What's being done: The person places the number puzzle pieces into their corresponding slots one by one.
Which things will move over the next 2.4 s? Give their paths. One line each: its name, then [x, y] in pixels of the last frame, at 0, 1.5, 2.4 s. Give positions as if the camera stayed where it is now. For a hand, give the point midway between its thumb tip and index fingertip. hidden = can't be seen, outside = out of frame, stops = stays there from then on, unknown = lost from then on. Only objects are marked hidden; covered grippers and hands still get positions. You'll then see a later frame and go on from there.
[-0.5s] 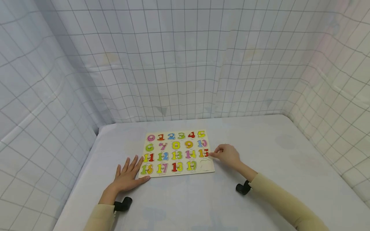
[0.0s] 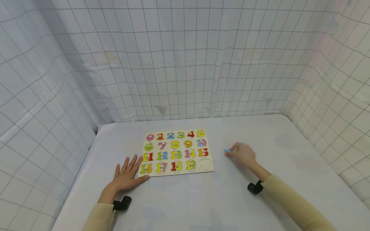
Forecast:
blue number 20 puzzle piece: [228, 151] [207, 160] [204, 164]
right hand: [223, 153] [203, 160] [201, 164]

